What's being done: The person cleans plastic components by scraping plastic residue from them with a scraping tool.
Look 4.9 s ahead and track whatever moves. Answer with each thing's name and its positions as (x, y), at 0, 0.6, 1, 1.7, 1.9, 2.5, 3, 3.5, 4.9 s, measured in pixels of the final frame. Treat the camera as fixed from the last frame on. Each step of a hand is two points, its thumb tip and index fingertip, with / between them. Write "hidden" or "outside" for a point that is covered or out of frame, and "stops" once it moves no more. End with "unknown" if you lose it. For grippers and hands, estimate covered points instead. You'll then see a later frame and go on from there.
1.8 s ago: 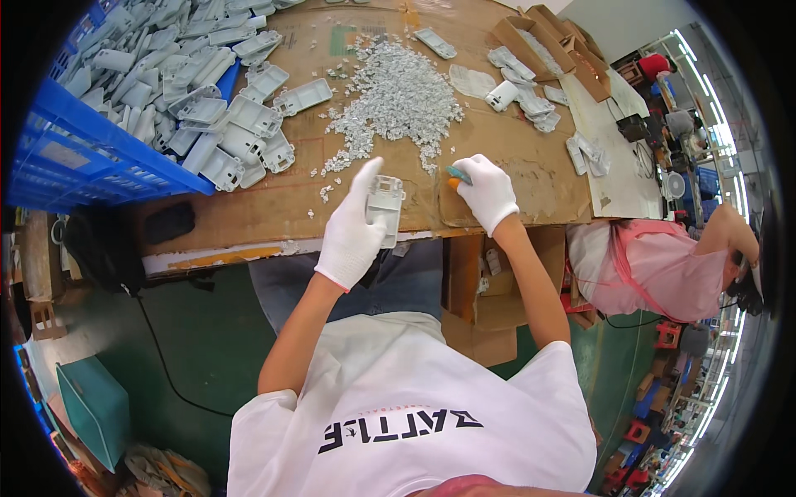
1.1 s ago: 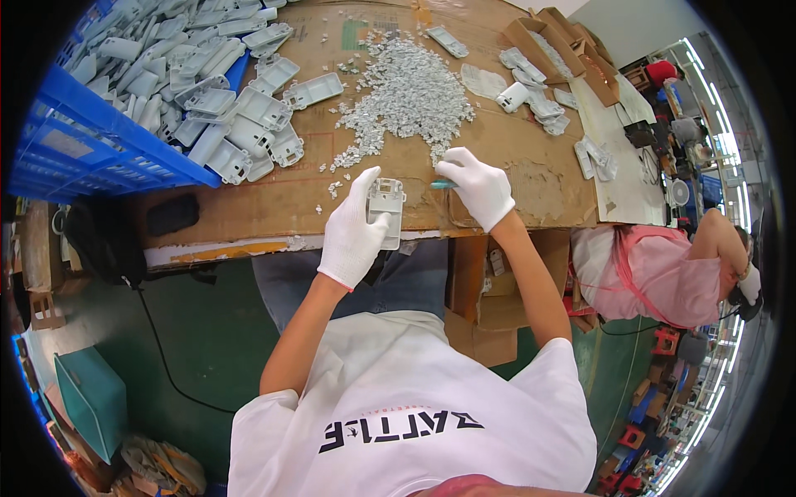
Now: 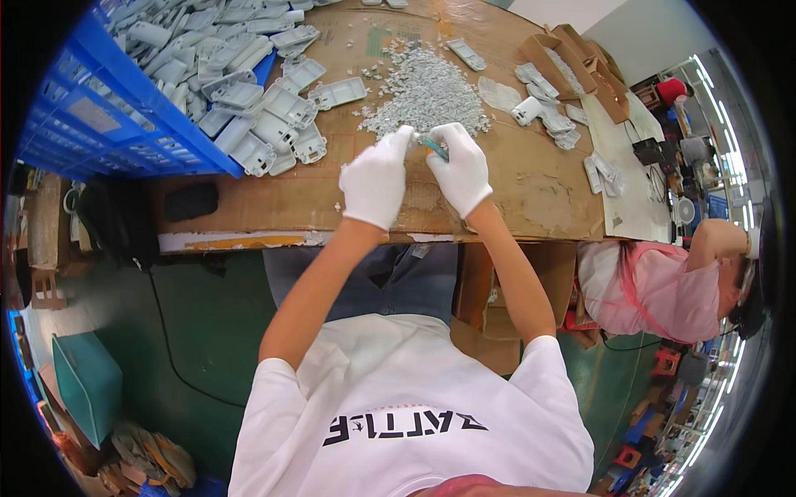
teal scraping tool: (435, 148) (454, 143) (420, 121) (435, 172) (433, 186) (441, 264) (432, 265) (431, 263) (440, 272)
grey plastic casing: (400, 146) (379, 80) (402, 138) (414, 191) (408, 202) (409, 241) (424, 247) (425, 246) (437, 255)
left hand: (399, 155)/(407, 140) (362, 87)/(371, 77) (408, 139)/(401, 105) (412, 179)/(411, 156) (401, 186)/(404, 175) (399, 230)/(418, 216) (412, 251)/(434, 234) (414, 247)/(434, 230) (431, 262)/(451, 231)
right hand: (433, 153)/(434, 141) (446, 143)/(448, 129) (417, 129)/(419, 112) (429, 177)/(423, 149) (427, 193)/(414, 161) (414, 366)/(415, 348) (459, 361)/(446, 352) (450, 364)/(447, 350) (473, 359)/(459, 356)

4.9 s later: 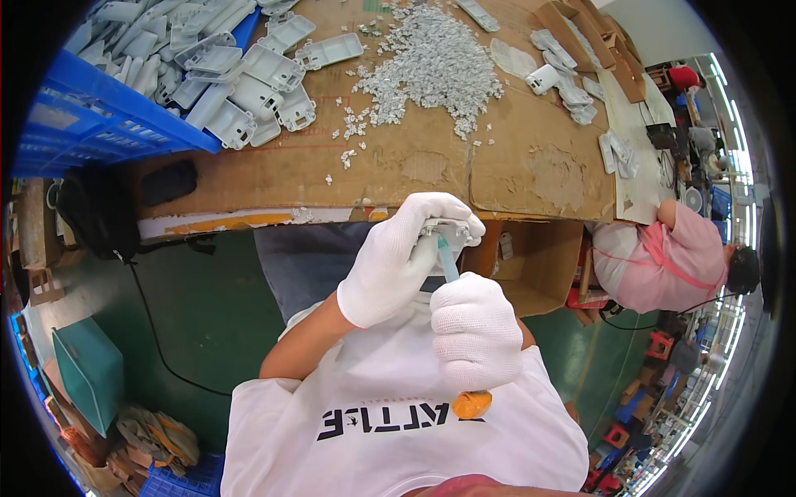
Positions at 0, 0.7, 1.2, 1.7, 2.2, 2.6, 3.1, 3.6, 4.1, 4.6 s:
teal scraping tool: (448, 261) (481, 332) (518, 194) (462, 160) (401, 130) (420, 129) (395, 150) (412, 136) (427, 122) (430, 113)
grey plastic casing: (445, 241) (406, 202) (511, 153) (603, 126) stops
grey plastic casing: (274, 68) (274, 68) (274, 68) (316, 114) (356, 158) (376, 174) (391, 172) (394, 166) (409, 146) (409, 144)
left hand: (437, 246)/(462, 213) (397, 185)/(409, 156) (468, 163)/(468, 123) (285, 55)/(289, 56) (339, 141)/(345, 120) (357, 156)/(361, 138) (375, 145)/(376, 132) (381, 145)/(381, 124) (400, 141)/(397, 103) (398, 125)/(398, 102)
right hand: (480, 360)/(465, 359) (431, 317)/(443, 303) (506, 184)/(513, 178) (549, 114)/(553, 105) (400, 129)/(399, 122) (416, 138)/(414, 125) (401, 153)/(390, 145) (400, 145)/(399, 119) (412, 129)/(414, 102) (420, 120)/(418, 108)

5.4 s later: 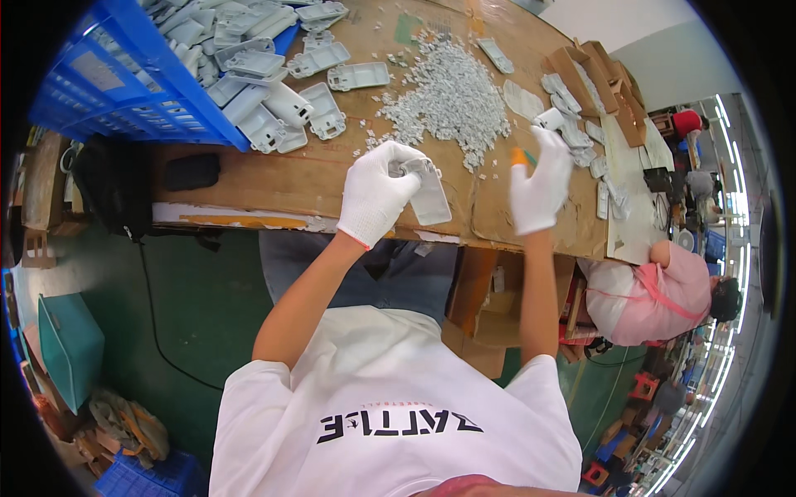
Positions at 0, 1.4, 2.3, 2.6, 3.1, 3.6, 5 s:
grey plastic casing: (425, 190) (448, 216) (459, 209) (463, 214) (439, 215) (462, 205) hidden
grey plastic casing: (322, 111) (322, 111) (322, 111) (322, 111) (322, 111) (322, 111) (307, 158)
left hand: (418, 179)/(424, 167) (434, 207)/(434, 196) (435, 226)/(451, 191) (436, 229)/(457, 192) (428, 224)/(444, 175) (435, 217)/(462, 178) (307, 149)/(289, 120)
right hand: (513, 158)/(528, 130) (456, 244)/(446, 187) (446, 218)/(440, 181) (447, 218)/(441, 196) (444, 232)/(434, 185) (454, 217)/(443, 188) (375, 154)/(379, 152)

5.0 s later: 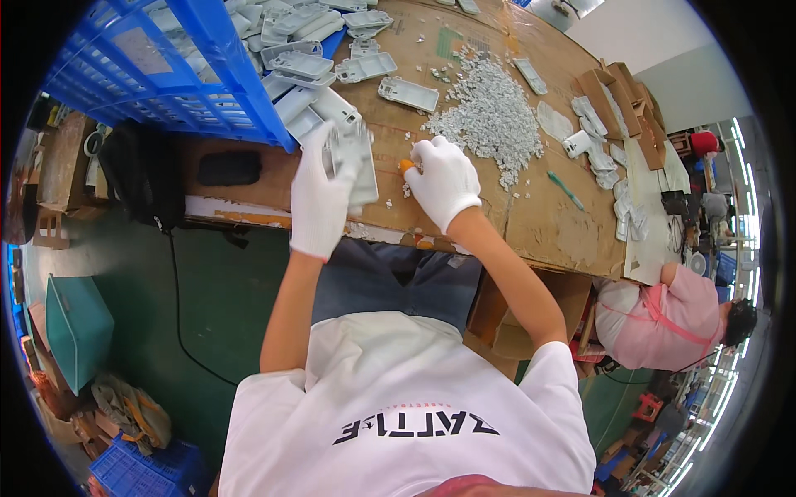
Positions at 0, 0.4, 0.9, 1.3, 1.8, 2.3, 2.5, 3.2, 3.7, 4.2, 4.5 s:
grey plastic casing: (354, 165) (364, 194) (378, 190) (393, 198) (410, 211) (417, 215) (422, 218) (438, 218) (436, 213) (437, 203) hidden
left hand: (353, 156)/(335, 126) (359, 191)/(349, 155) (381, 195)/(367, 163) (388, 206)/(381, 170) (408, 221)/(398, 186) (410, 224)/(402, 183) (414, 227)/(407, 185) (431, 228)/(432, 187) (430, 224)/(424, 189) (439, 210)/(432, 179) (359, 131)/(376, 95)
right hand: (413, 165)/(417, 163) (403, 157)/(402, 152) (389, 190)/(389, 175) (402, 188)/(399, 174) (415, 207)/(408, 190) (426, 219)/(408, 192) (430, 215)/(414, 191) (449, 226)/(440, 180) (444, 229)/(440, 190) (436, 254)/(436, 236) (592, 210)/(597, 196)

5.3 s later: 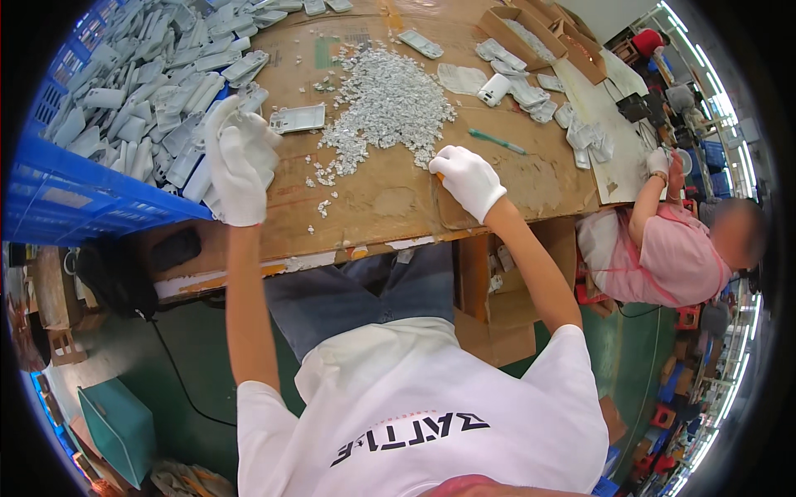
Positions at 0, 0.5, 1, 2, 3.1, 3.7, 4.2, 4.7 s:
grey plastic casing: (257, 143) (374, 201) (381, 206) (381, 220) (375, 238) (374, 240) (373, 230) (380, 231)
left hand: (249, 130)/(246, 107) (376, 209)/(373, 190) (386, 220)/(377, 205) (390, 237)/(382, 213) (384, 243)/(383, 219) (376, 243)/(377, 227) (377, 240)/(373, 227) (383, 246)/(371, 239)
right hand: (443, 173)/(436, 168) (388, 200)/(383, 188) (386, 203)/(373, 188) (393, 224)/(363, 202) (393, 246)/(359, 199) (380, 241)/(351, 225) (378, 233)/(351, 212) (373, 239)/(355, 218)

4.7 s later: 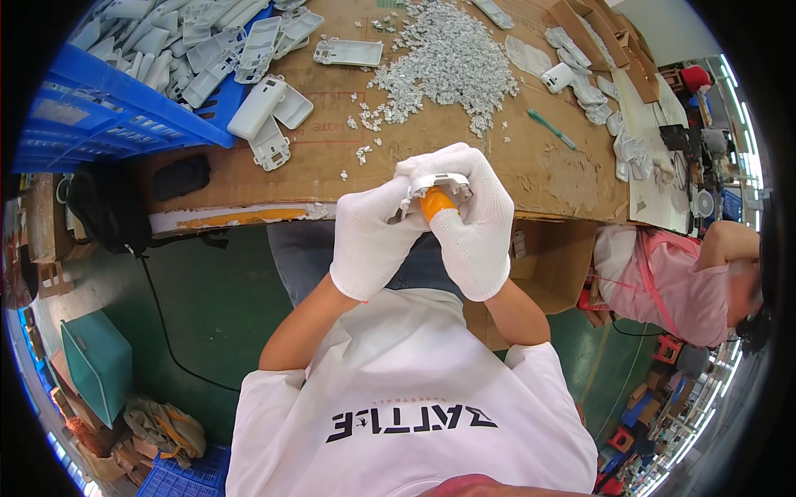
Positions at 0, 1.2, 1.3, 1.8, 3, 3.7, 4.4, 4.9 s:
grey plastic casing: (434, 193) (556, 118) hidden hidden hidden hidden hidden hidden
grey plastic casing: (257, 107) (257, 107) (261, 99) (274, 74) (445, 151) (467, 162) (459, 177) (459, 183)
left hand: (430, 209)/(418, 199) (395, 140)/(389, 96) (297, 103)/(298, 67) (256, 89)/(257, 66) (442, 150)/(440, 115) (453, 165)/(464, 130) (441, 174)/(455, 141) (446, 181)/(454, 151)
right hand: (428, 200)/(416, 172) (551, 159)/(549, 148) (604, 141)/(608, 136) (490, 133)/(491, 126) (459, 157)/(460, 146) (463, 162)/(454, 140) (467, 186)/(449, 139) (463, 183)/(448, 159)

